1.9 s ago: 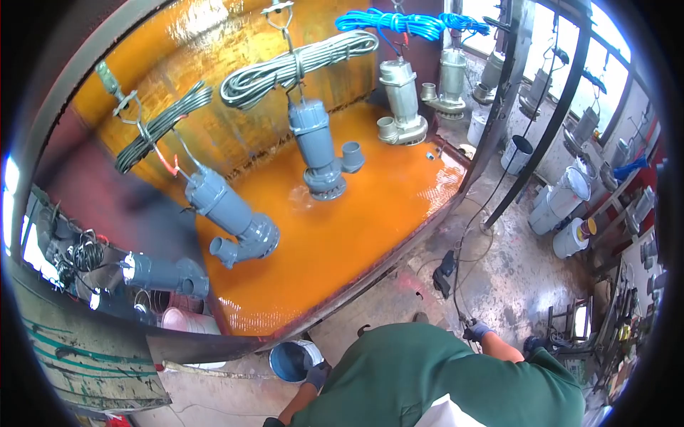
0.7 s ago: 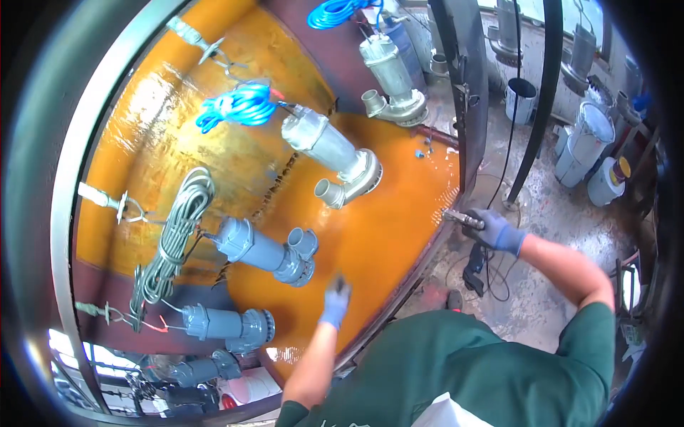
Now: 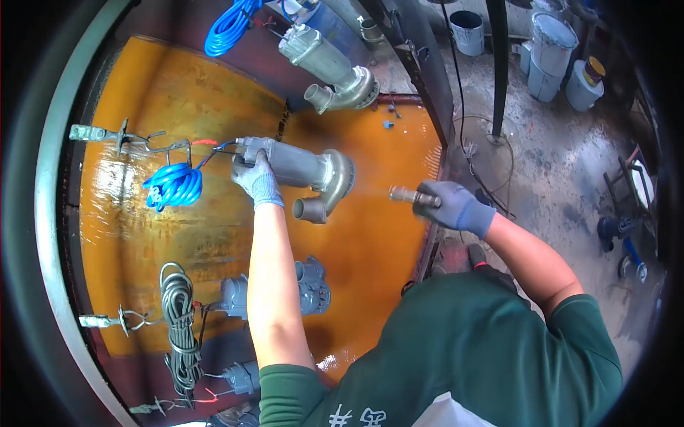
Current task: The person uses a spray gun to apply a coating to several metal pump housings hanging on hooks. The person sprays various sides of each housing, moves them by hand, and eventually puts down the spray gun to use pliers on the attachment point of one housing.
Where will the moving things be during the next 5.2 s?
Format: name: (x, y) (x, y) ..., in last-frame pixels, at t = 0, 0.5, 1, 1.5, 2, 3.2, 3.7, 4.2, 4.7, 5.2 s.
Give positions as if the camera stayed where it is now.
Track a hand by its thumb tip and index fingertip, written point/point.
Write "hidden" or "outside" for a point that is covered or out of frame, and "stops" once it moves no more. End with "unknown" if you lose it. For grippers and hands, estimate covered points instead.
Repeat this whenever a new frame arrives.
metal spray gun: (415, 197) (409, 206) (422, 210) (411, 217) (396, 211) (412, 187) (418, 193) (418, 204) (430, 190) (432, 208)
metal pump housing with coiled blue cable: (296, 170) (292, 170) (306, 173) (294, 186) (284, 195) (278, 182) (285, 185) (290, 189) (290, 190) (289, 197)
left hand: (261, 150)/(238, 153) (242, 145)/(235, 160) (237, 154)/(242, 150) (226, 183)/(223, 179) (244, 207)/(233, 201) (211, 165)/(214, 174) (216, 170)/(224, 168) (223, 168)/(232, 161) (219, 172)/(227, 165) (206, 186)/(215, 183)
right hand: (417, 213)/(420, 201) (410, 219)/(417, 211) (422, 220)/(430, 215) (416, 224)/(422, 216) (401, 221)/(406, 214) (413, 199)/(419, 193) (422, 202)/(424, 201) (426, 215)/(426, 211) (431, 204)/(431, 205) (432, 216)/(432, 218)

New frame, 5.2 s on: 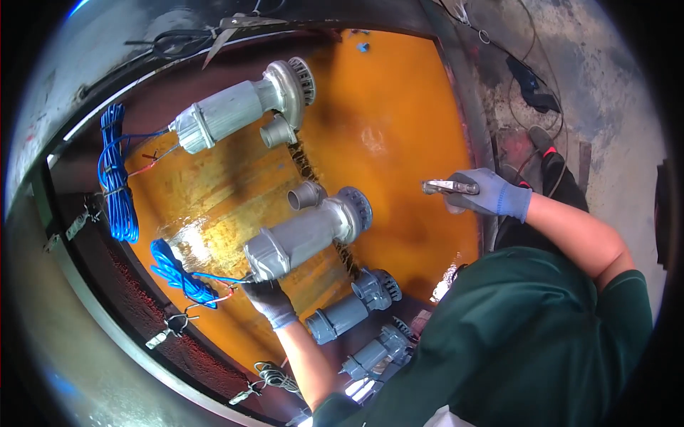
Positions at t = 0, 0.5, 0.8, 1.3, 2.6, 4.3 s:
metal spray gun: (450, 187) (447, 188) (443, 191) (436, 205) (453, 185) (436, 208)
metal pump housing with coiled blue cable: (308, 234) (300, 249) (295, 248) (288, 250) (298, 219) (293, 232)
left hand: (242, 281)/(247, 265) (243, 286)/(251, 276) (250, 286)/(253, 274) (263, 292)/(253, 279) (267, 249)/(252, 238) (233, 259)/(235, 245)
right hand: (451, 203)/(455, 200) (448, 199)/(456, 207) (442, 202)/(446, 202) (437, 213)/(443, 209) (446, 195)/(447, 183) (439, 220)/(447, 204)

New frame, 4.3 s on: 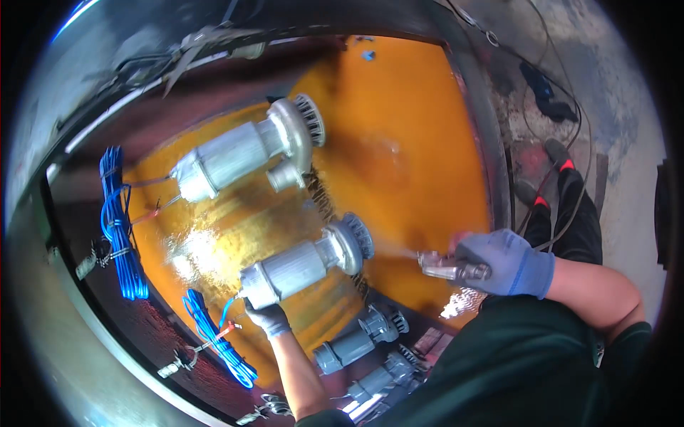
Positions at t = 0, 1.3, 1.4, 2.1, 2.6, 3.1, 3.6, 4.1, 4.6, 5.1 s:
metal spray gun: (453, 268) (375, 293) (374, 293) (365, 268) (366, 300) (335, 308) (291, 309) (303, 326) (288, 296) (296, 289)
metal pump housing with coiled blue cable: (306, 266) (318, 286) (318, 284) (313, 282) (315, 271) (310, 269) (303, 269) (302, 274) stops
left hand: (247, 295)/(248, 280) (268, 316)/(264, 302) (272, 313)/(263, 302) (278, 317)/(270, 318) (275, 313)/(277, 312) (276, 304)/(273, 298) (271, 287)/(271, 286) (273, 287)/(275, 283) (270, 289)/(271, 289) (271, 283)/(264, 280)
right hand: (455, 282)/(465, 263) (381, 307)/(390, 280) (381, 303)/(389, 279) (369, 287)/(383, 260) (370, 306)/(380, 274) (338, 320)/(344, 290) (300, 318)/(287, 297) (316, 337)/(300, 319) (295, 306)/(293, 291) (305, 301)/(306, 283)

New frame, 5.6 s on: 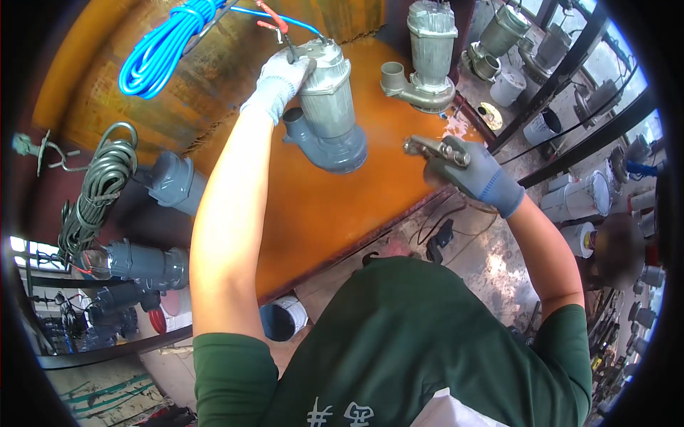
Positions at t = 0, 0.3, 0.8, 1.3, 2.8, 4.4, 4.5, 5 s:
metal spray gun: (436, 151) (438, 170) (425, 182) (408, 175) (410, 103) (462, 141) (459, 143) (447, 171)
metal pump housing with coiled blue cable: (328, 108) (329, 113) (310, 122) (305, 122) (319, 107) (375, 100) (375, 101) (365, 99)
left hand: (307, 62)/(306, 55) (301, 58)/(308, 56) (262, 72)/(257, 60) (264, 90)/(246, 74) (128, 94)/(127, 75) outside outside outside
right hand: (436, 167)/(438, 161) (438, 185)/(440, 178) (427, 198)/(430, 189) (412, 180)/(420, 171) (426, 123)/(430, 116) (461, 163)/(458, 155) (460, 160)/(459, 153) (452, 181)/(453, 173)

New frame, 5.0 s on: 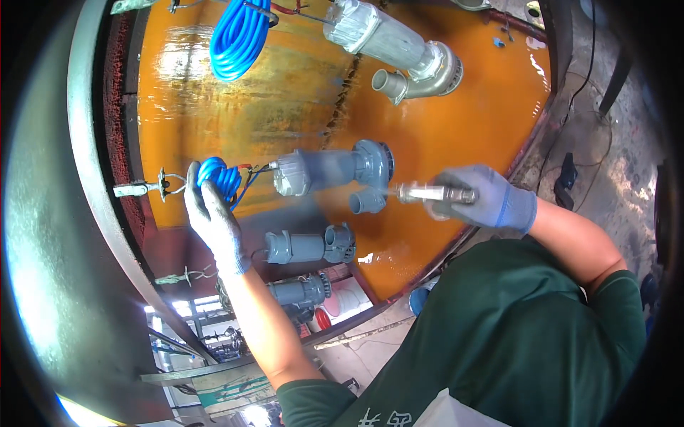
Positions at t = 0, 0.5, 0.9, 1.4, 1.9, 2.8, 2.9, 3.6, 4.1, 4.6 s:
metal spray gun: (434, 194) (453, 177) (455, 191) (454, 160) (462, 170) (454, 176) (450, 181) (457, 191) (466, 170) (464, 194)
metal pump housing with coiled blue cable: (331, 171) (341, 154) (341, 158) (337, 168) (339, 166) (338, 167) (337, 169) (335, 176) (338, 181) (335, 192)
left hand: (204, 180)/(197, 163) (204, 186)/(198, 170) (203, 196)/(199, 182) (201, 235)/(195, 214) (209, 254)/(202, 241) (210, 256)/(208, 243) (211, 257)/(206, 244) (207, 261)/(203, 250) (207, 243)/(202, 238) (206, 232)/(200, 230)
right hand: (442, 204)/(445, 191) (455, 196)/(459, 184) (462, 199)/(466, 191) (455, 176)/(459, 172) (465, 178)/(469, 174) (459, 188)/(462, 178) (457, 191)/(459, 180) (465, 198)/(468, 192) (465, 186)/(468, 181) (467, 204)/(469, 197)

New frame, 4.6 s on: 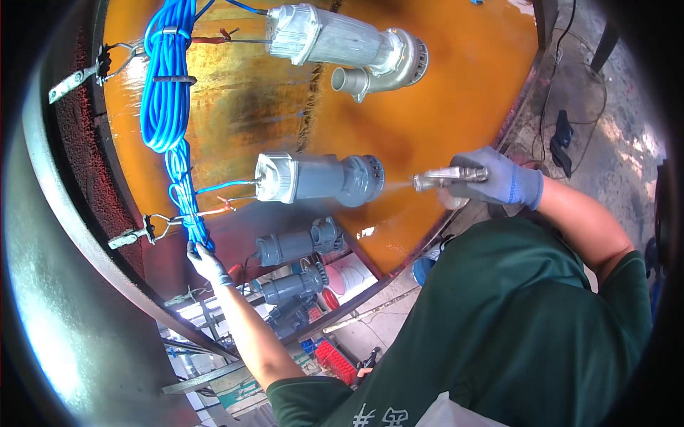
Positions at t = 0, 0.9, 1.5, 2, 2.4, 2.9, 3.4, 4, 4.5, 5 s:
metal spray gun: (450, 177) (432, 195) (437, 173) (441, 190) (441, 174) (427, 209) (421, 177) (414, 198) (408, 215) (406, 192)
metal pump housing with coiled blue cable: (318, 178) (315, 180) (318, 192) (317, 192) (315, 192) (314, 200) (314, 203) stops
left hand: (195, 242)/(190, 240) (189, 245)/(184, 241) (184, 160)/(181, 152) (188, 175)/(183, 166) (191, 197)/(187, 185) (196, 212)/(188, 198) (200, 224)/(191, 210) (212, 257)/(201, 246) (215, 293)/(218, 285) (220, 297)/(219, 290)
right hand: (453, 188)/(456, 179) (441, 202)/(440, 187) (440, 196)/(445, 186) (445, 196)/(450, 188) (444, 193)/(448, 182) (432, 211)/(434, 197) (427, 200)/(431, 192) (419, 207)/(423, 197) (413, 221)/(415, 206) (412, 209)/(415, 197)

